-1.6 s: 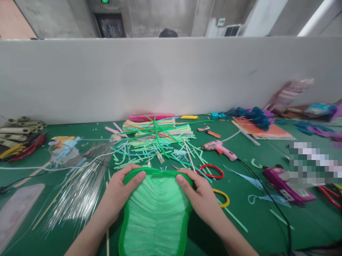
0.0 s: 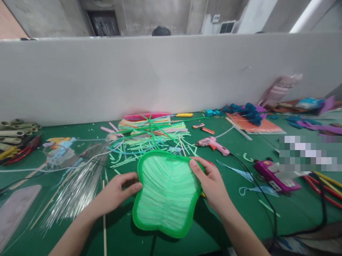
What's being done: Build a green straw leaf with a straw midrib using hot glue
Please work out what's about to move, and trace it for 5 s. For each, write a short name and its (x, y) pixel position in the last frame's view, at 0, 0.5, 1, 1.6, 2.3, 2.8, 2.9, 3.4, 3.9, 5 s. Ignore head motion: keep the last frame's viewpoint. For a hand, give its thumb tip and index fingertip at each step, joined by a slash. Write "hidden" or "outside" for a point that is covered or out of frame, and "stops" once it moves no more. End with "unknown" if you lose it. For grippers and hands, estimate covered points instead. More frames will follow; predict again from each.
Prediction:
green straw leaf with dark green rim: (167, 193) (171, 191) (170, 194) (175, 190) (172, 194) (173, 194) (173, 194) (177, 189) (174, 179) (147, 158)
left hand: (141, 180)/(142, 183) (115, 162)/(112, 178) (160, 164)/(158, 157) (138, 163)/(133, 161) (147, 167)/(146, 166) (136, 161)/(135, 165) (139, 161)/(136, 169) (132, 165)/(127, 172) (153, 168)/(158, 172) (131, 157)/(138, 153)
right hand: (189, 161)/(185, 161) (194, 159)/(189, 159) (193, 161)/(187, 160) (199, 158)/(193, 158) (194, 161)/(187, 160) (196, 160)/(189, 160) (196, 160)/(190, 160) (203, 158)/(196, 158) (205, 152)/(197, 152) (210, 165)/(202, 182)

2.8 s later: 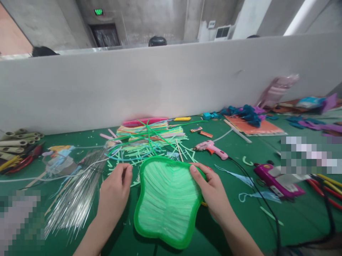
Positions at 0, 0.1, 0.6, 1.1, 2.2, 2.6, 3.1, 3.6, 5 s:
green straw leaf with dark green rim: (167, 202) (168, 202) (171, 196) (169, 187) (143, 165) (143, 165) (146, 167) (144, 166) (151, 204)
left hand: (130, 168)/(130, 173) (133, 169)/(130, 176) (127, 173)/(123, 180) (147, 175)/(153, 179) (127, 164)/(134, 160) (126, 164)/(139, 161) (128, 165)/(139, 161) (123, 166)/(133, 160) (131, 191)/(132, 186)
right hand: (190, 167)/(185, 166) (190, 166)/(185, 166) (197, 164)/(191, 164) (198, 158)/(191, 158) (199, 173)/(191, 191) (134, 191)/(133, 182) (150, 180)/(146, 184) (175, 164)/(174, 159) (165, 173)/(159, 172)

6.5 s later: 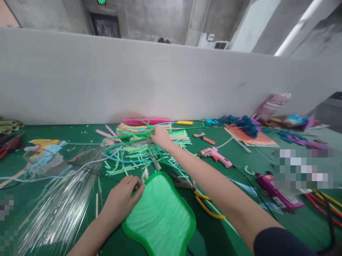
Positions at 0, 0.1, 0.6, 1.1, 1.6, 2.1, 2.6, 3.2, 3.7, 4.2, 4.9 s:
long green fuzzy straw: hidden (163, 139) (149, 186) (155, 196) (181, 213) (180, 225) (178, 223) (192, 194) hidden hidden hidden
green fuzzy straw with bent tip: hidden hidden hidden hidden hidden hidden hidden hidden (148, 129) (149, 106) (152, 213)
left hand: (143, 184)/(141, 189) (141, 181)/(140, 185) (134, 176)/(136, 176) (121, 169)/(124, 166) (116, 168)/(116, 171) (126, 170)/(128, 173) (144, 190)/(145, 186) (139, 183)/(141, 183) (137, 182)/(140, 182) (133, 174)/(136, 173) (127, 172)/(130, 177)

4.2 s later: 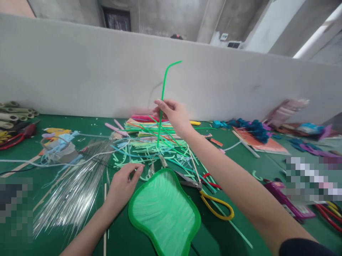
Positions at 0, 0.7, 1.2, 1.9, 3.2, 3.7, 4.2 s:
green straw leaf with dark green rim: (165, 211) (165, 211) (165, 211) (164, 213) (154, 197) stops
green fuzzy straw with bent tip: (162, 102) (161, 206) (175, 226) (176, 216) (169, 156) (154, 164) (165, 164)
left hand: (142, 168)/(144, 167) (137, 164)/(139, 170) (155, 190)/(151, 190) (148, 182)/(151, 178) (161, 237)/(165, 226) (165, 227)/(166, 222) (164, 229)/(163, 227)
right hand: (156, 101)/(151, 107) (158, 213)/(160, 229) (190, 246)/(179, 230) (185, 229)/(174, 202) (168, 148)/(160, 158) (153, 171)/(152, 181) (165, 197)/(172, 203)

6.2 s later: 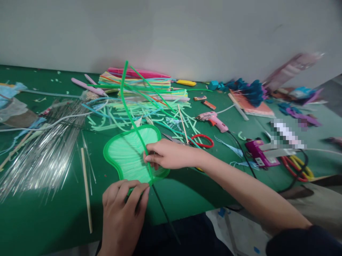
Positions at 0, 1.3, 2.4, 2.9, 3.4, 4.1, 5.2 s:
green straw leaf with dark green rim: (136, 156) (134, 155) (135, 155) (135, 154) (136, 154) (144, 162) (151, 164)
green fuzzy straw with bent tip: (135, 127) (131, 130) (130, 138) (128, 137) (129, 135) (132, 142) (129, 152)
left hand: (144, 188)/(147, 184) (144, 188)/(148, 184) (147, 189)/(153, 178) unknown
right hand: (145, 160)/(152, 165) (149, 173)/(154, 170) (150, 172)/(140, 166) (150, 171)/(141, 164) (151, 171)/(141, 166) (157, 188)/(151, 173) (162, 190)/(164, 168)

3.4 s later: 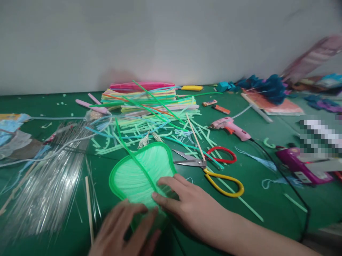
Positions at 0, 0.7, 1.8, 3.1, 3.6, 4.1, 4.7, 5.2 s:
green straw leaf with dark green rim: (144, 180) (155, 191) (164, 192) (162, 192) (162, 191) (162, 191) (161, 200) (161, 200)
green fuzzy straw with bent tip: (135, 159) (139, 166) (136, 181) (133, 172) (128, 181) (128, 180) (128, 178) (140, 166)
left hand: (150, 227)/(156, 209) (148, 176)/(149, 180) (151, 183)/(156, 183) (132, 170)/(135, 169) (126, 178)/(128, 181) (123, 176)/(127, 179) (122, 178)/(118, 184) (128, 173)/(128, 174)
right hand: (165, 204)/(152, 196) (174, 228)/(164, 206) (181, 232)/(179, 197) (144, 244)/(159, 188) (145, 239)/(157, 188) (149, 234)/(157, 188) (141, 184)/(143, 185) (133, 192)/(138, 168)

